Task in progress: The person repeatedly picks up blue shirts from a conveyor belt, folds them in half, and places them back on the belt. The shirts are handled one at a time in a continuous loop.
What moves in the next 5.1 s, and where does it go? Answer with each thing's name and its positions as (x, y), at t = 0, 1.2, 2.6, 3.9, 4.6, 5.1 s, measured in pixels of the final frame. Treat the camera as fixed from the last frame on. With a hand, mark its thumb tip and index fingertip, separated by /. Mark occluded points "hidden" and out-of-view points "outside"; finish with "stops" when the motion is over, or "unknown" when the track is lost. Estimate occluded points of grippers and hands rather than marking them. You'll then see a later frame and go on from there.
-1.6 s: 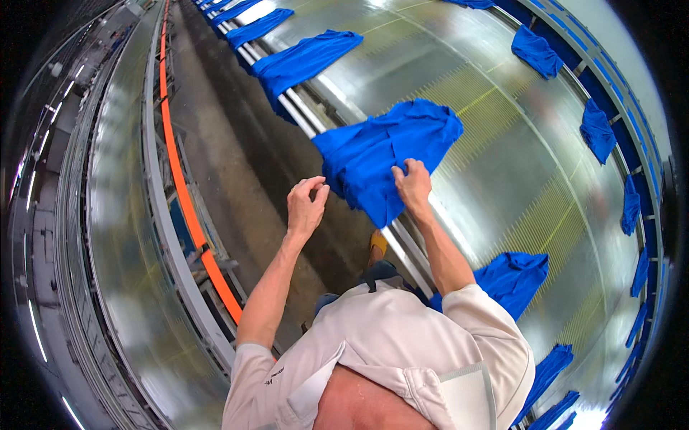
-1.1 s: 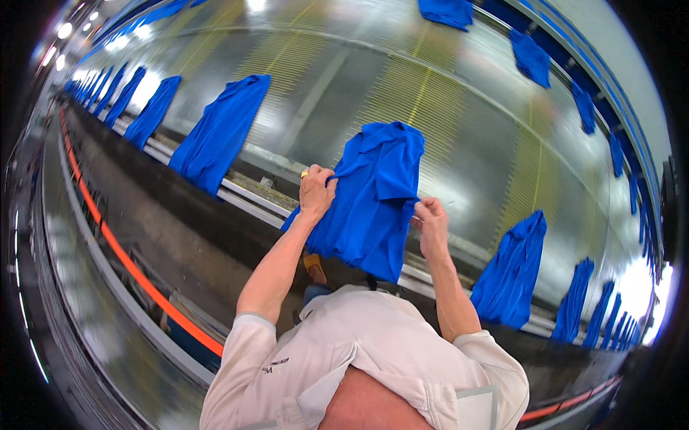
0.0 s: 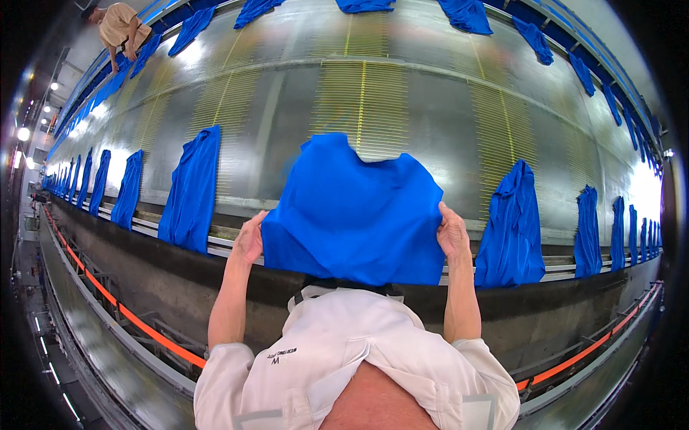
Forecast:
blue shirt panel: (353, 215) (348, 194) (354, 202) stops
left hand: (264, 213)/(274, 213) (253, 145)/(258, 147) (270, 186)/(271, 187) (264, 194)/(257, 184) (353, 200)/(358, 172) (353, 172)/(352, 145)
right hand: (439, 206)/(439, 207) (466, 155)/(462, 158) (444, 191)/(443, 193) (433, 190)/(443, 180) (364, 183)/(366, 158) (376, 165)/(382, 141)

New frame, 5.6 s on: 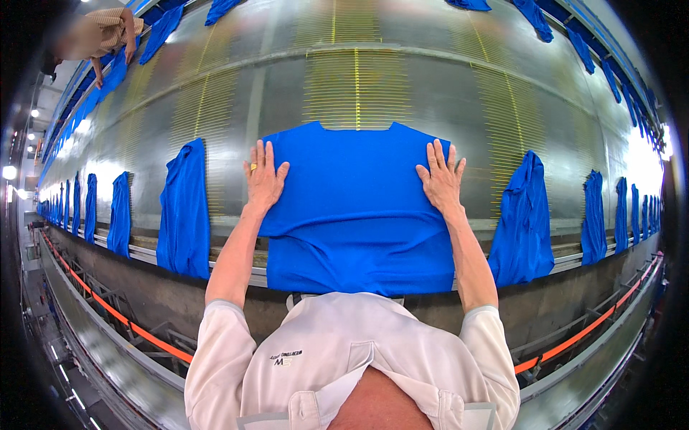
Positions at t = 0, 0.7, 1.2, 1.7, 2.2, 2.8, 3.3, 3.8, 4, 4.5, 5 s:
blue shirt panel: (357, 206) (356, 207) (349, 226) (355, 210) (357, 210) (347, 211) (359, 209) (375, 184) stops
blue shirt panel: (522, 223) (522, 223) (522, 223) (522, 223) (522, 223) (522, 223) (522, 223) (522, 223) (512, 222) (524, 224) (547, 243)
left hand: (286, 166)/(268, 145) (274, 274)/(270, 268) (239, 260)/(236, 249) (285, 245)/(270, 250) (258, 229)/(254, 231) (282, 285)/(280, 269) (268, 256)/(265, 253) (383, 245)/(378, 238) (466, 225)/(460, 215) (482, 178)/(483, 180) (474, 189)/(477, 196)
right hand: (420, 169)/(433, 146) (453, 262)/(458, 261) (484, 263)/(486, 251) (439, 249)/(453, 255) (450, 239)/(453, 240) (422, 290)/(422, 271) (432, 260)/(435, 258) (532, 241)/(539, 235) (529, 237)/(535, 230) (563, 231)/(560, 232) (601, 230)/(599, 235)

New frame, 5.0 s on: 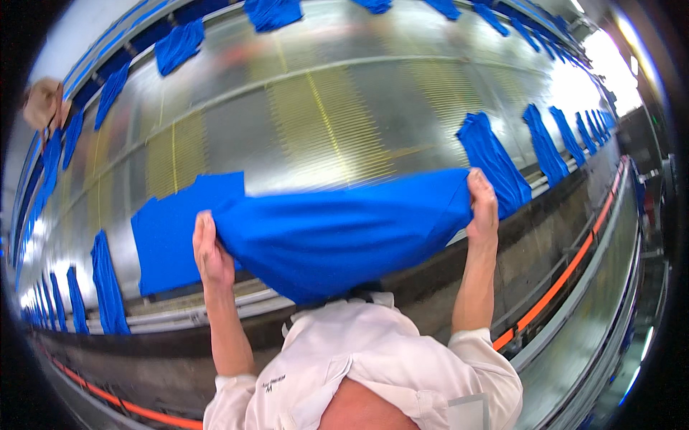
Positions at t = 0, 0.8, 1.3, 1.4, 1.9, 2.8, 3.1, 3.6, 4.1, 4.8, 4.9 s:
blue shirt panel: (342, 231) (357, 209) (362, 212) (361, 209) (346, 181) (347, 205) stops
left hand: (211, 214)/(219, 219) (278, 226)/(279, 228) (246, 209)/(251, 215) (239, 194)/(244, 201) (243, 187)/(247, 188) (258, 223)/(260, 226) (260, 225)/(262, 228) (262, 229)/(263, 232) (264, 233)/(261, 236) (326, 224)/(313, 196) (331, 215)/(318, 188)
right hand: (469, 174)/(467, 182) (429, 174)/(427, 178) (452, 156)/(450, 160) (444, 141)/(442, 143) (424, 130)/(422, 132) unknown

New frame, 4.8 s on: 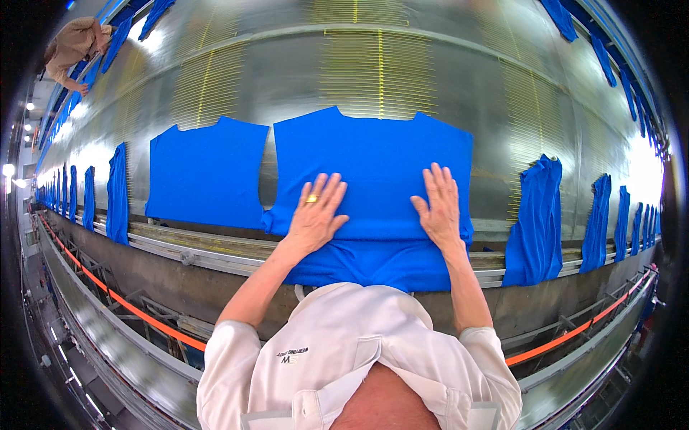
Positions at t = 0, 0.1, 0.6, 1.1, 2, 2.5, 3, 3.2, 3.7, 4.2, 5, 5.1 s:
blue shirt panel: (372, 198) (372, 198) (372, 198) (372, 198) (372, 237) (372, 193) (375, 173) stops
left hand: (340, 214)/(336, 181) (349, 206)/(346, 173) (297, 139)/(281, 117) (239, 252)/(220, 252) (264, 303)/(258, 294) (305, 243)/(295, 236) (360, 204)/(352, 170) (367, 240)/(373, 206) (307, 187)/(292, 157) (366, 221)/(366, 189) (485, 254)/(472, 249) (496, 254)/(483, 245)
right hand: (421, 195)/(434, 171) (409, 186)/(423, 160) (438, 151)/(455, 132) (469, 211)/(482, 199) (490, 306)/(492, 306) (426, 250)/(436, 246) (443, 249)/(450, 244) (450, 253)/(460, 246) (442, 241)/(462, 221) (449, 244)/(469, 226) (546, 230)/(552, 224) (545, 227)/(549, 223)

